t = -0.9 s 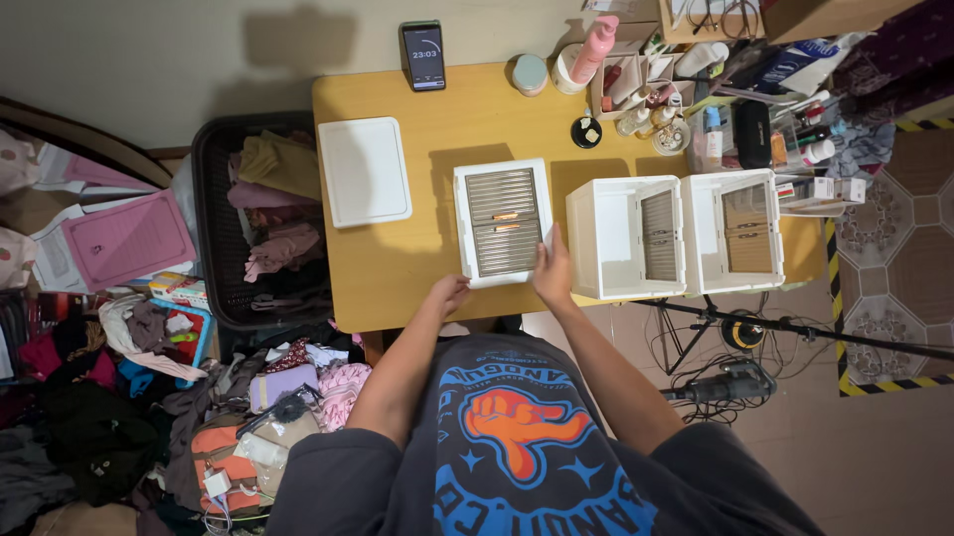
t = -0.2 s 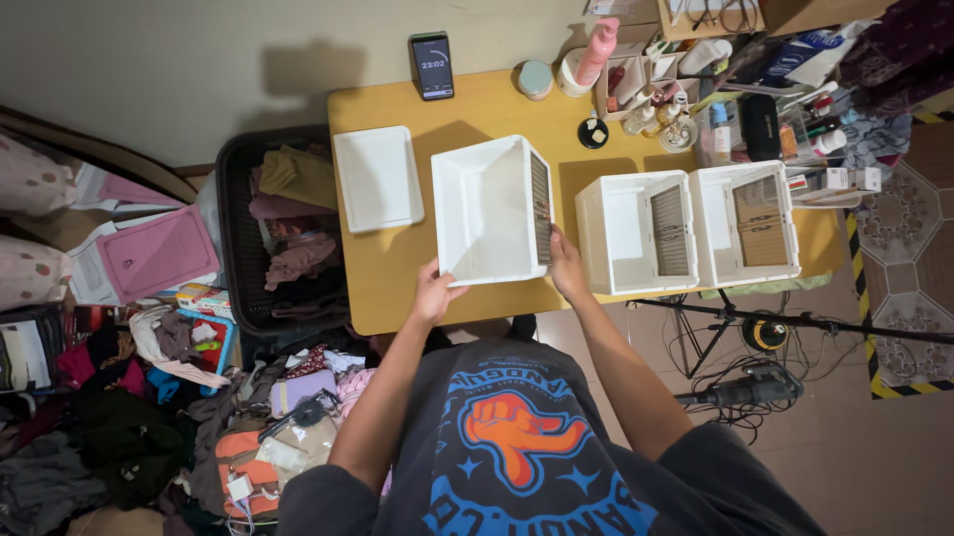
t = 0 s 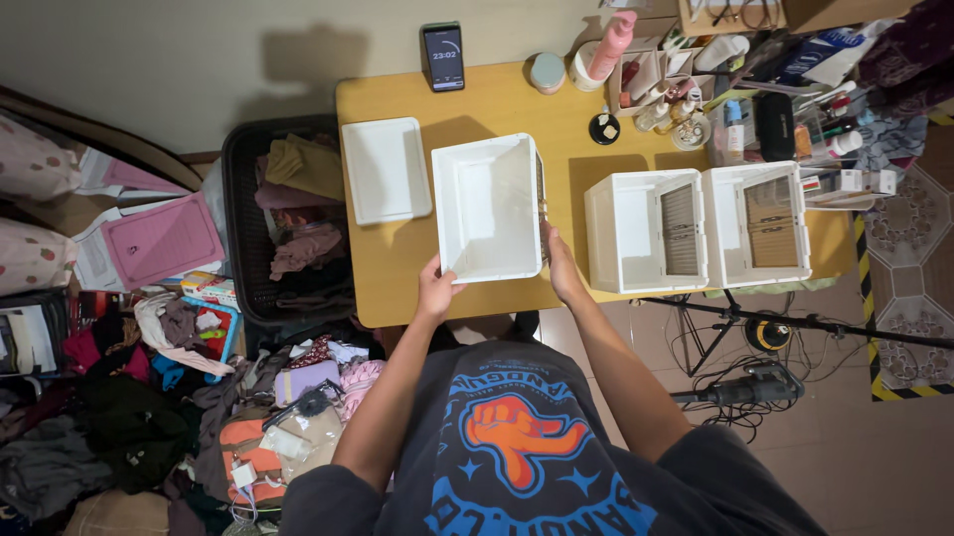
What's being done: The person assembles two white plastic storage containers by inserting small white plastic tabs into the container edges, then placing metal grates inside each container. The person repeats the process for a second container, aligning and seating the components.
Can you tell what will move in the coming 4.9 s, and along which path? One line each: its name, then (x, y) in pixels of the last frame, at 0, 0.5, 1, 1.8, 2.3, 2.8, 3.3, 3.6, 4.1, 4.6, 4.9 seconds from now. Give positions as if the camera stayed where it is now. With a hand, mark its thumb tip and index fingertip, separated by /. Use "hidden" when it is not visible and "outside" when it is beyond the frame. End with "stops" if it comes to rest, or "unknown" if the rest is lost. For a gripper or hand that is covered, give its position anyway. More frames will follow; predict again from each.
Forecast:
white plastic storage container with slatted door: (489, 208) (481, 217) (472, 207) (461, 209) stops
white plastic storage container with slatted door: (647, 231) (647, 231) (647, 231) (647, 231) (639, 229) (587, 193) (551, 142) (553, 137) stops
left hand: (453, 272)/(452, 247) (451, 275)/(449, 246) (444, 262)/(444, 236) (603, 272)/(585, 245) (626, 279)/(620, 257) (566, 244)/(559, 224) (532, 197)/(522, 174) (544, 188)/(518, 162) (651, 225)/(630, 190) (753, 263)/(725, 245) (770, 265)/(748, 237)
right hand: (554, 228)/(542, 221) (520, 254)/(521, 226) (512, 242)/(509, 228) (685, 275)/(709, 256) (703, 273)/(728, 251) (656, 243)/(662, 218) (615, 183)/(619, 158) (613, 177)/(620, 153) (692, 218)/(728, 195) (833, 238)/(875, 223) (832, 228)/(846, 216)

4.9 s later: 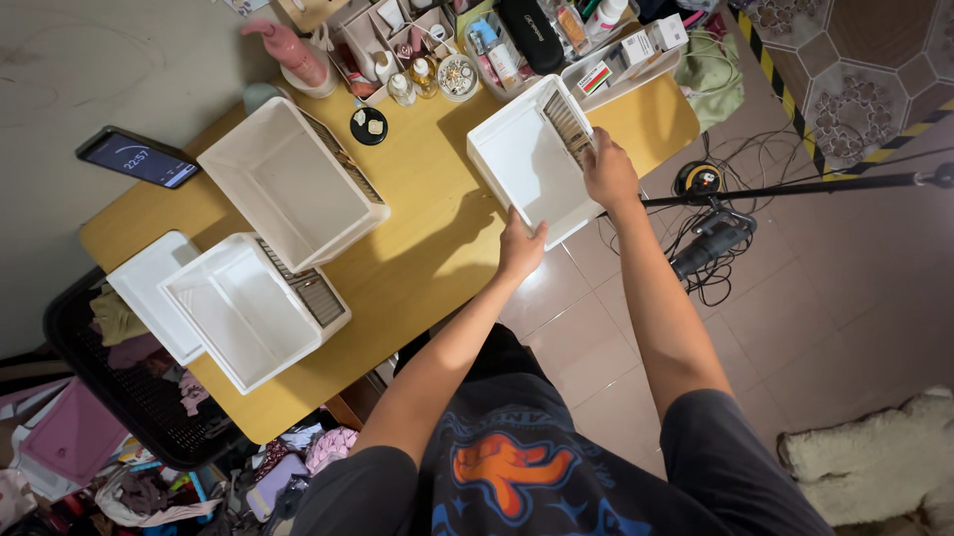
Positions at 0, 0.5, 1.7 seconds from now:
white plastic storage container with slatted door: (294, 185) (294, 185) (316, 190)
white plastic storage container with slatted door: (538, 161) (524, 188) (435, 285)
left hand: (544, 223)/(517, 199) (484, 243)/(484, 215) (364, 294)/(368, 263)
right hand: (585, 153)/(594, 132) (577, 203)/(580, 193) (427, 338)/(446, 331)

